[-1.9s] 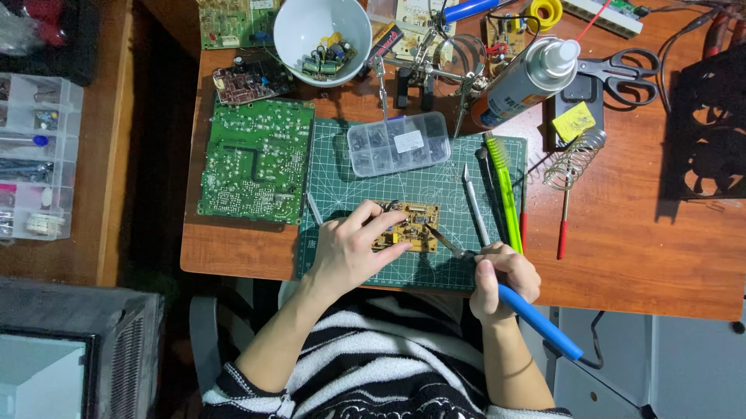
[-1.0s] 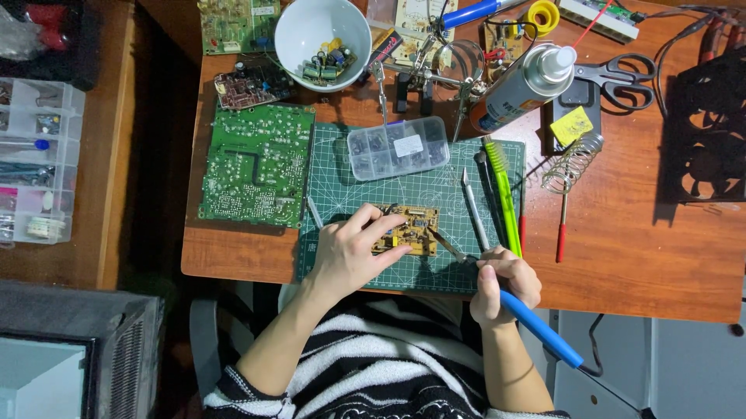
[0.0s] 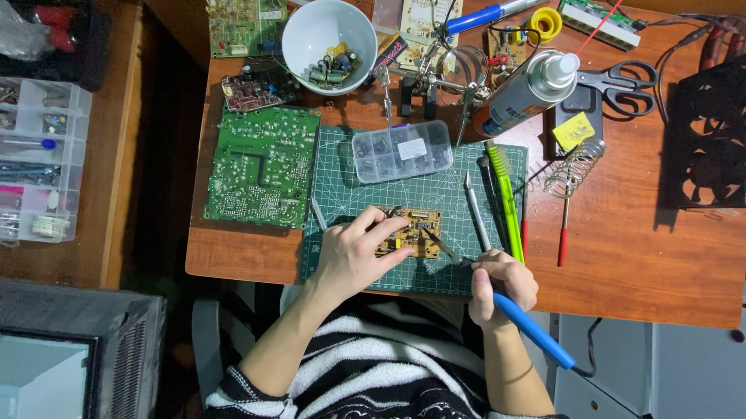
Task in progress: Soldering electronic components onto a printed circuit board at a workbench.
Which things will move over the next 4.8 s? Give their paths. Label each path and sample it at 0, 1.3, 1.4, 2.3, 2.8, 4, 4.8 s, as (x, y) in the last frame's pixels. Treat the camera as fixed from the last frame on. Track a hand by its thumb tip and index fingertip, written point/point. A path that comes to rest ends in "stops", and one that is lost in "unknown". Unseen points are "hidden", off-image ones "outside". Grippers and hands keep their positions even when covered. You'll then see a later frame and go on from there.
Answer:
blue-handled soldering iron: (498, 299) (503, 302) (494, 299) (504, 303) (505, 307) (519, 287) (514, 288)
right hand: (476, 270)/(471, 274) (484, 272)/(479, 276) (472, 266)/(468, 274) (487, 273)/(484, 274) (490, 280)/(484, 279) (505, 254)/(495, 268) (498, 256)/(491, 272)

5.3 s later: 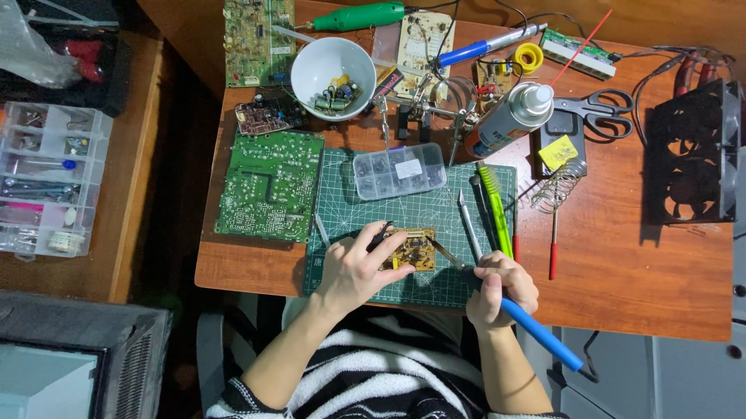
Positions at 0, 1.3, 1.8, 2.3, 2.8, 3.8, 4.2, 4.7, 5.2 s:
blue-handled soldering iron: (506, 304) (485, 300) (489, 302) (491, 304) (514, 293) (514, 295) (524, 309) (527, 317) (527, 316)
left hand: (413, 267)/(405, 237) (415, 268)/(401, 233) (416, 271)/(404, 236) (417, 271)/(405, 235) (407, 257)/(393, 226) stops
right hand: (490, 274)/(478, 280) (468, 268)/(459, 276) (471, 270)/(461, 275) (475, 273)/(465, 278) (532, 285)/(506, 270) (496, 275)/(509, 270) (509, 300)/(509, 287) (507, 301)/(509, 303) (507, 297)/(510, 302)

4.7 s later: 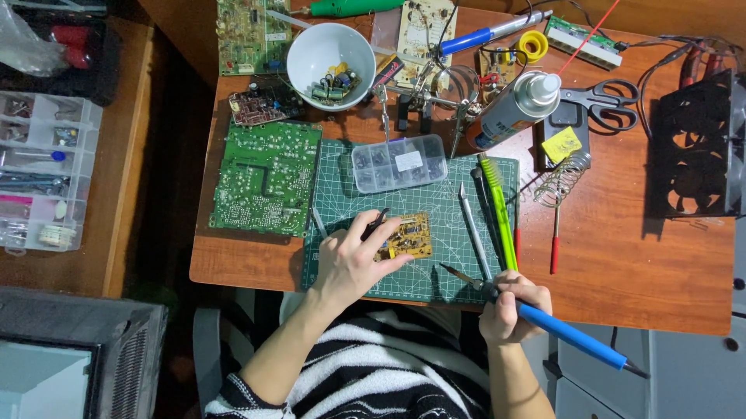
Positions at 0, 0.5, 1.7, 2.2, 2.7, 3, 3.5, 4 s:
blue-handled soldering iron: (528, 312) (529, 311) (512, 294) (499, 293) (500, 291) (499, 290) (492, 288) (492, 284)
right hand: (508, 296)/(510, 297) (509, 292)/(511, 296) (493, 272)/(498, 270) (473, 268)/(478, 270) (473, 264)/(479, 268) (476, 264)/(481, 265) (472, 268)/(482, 264) (472, 262)/(482, 257)

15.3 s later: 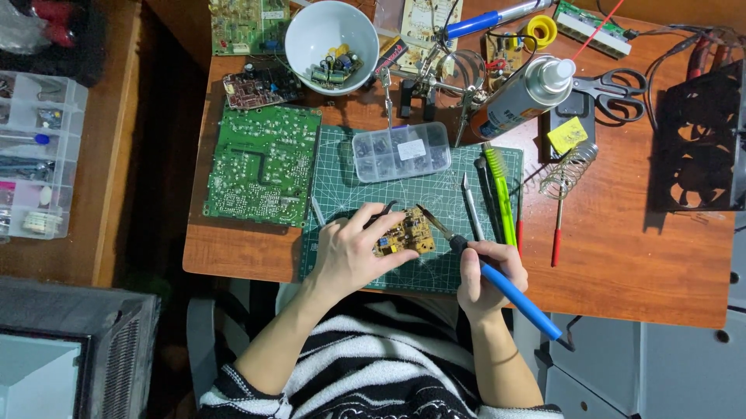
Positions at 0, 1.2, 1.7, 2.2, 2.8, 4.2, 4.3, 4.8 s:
blue-handled soldering iron: (487, 271) (488, 271) (474, 265) (487, 271) stops
right hand: (470, 245)/(474, 244) (470, 246)/(474, 245) (457, 239)/(457, 240) (471, 245)/(473, 244) stops

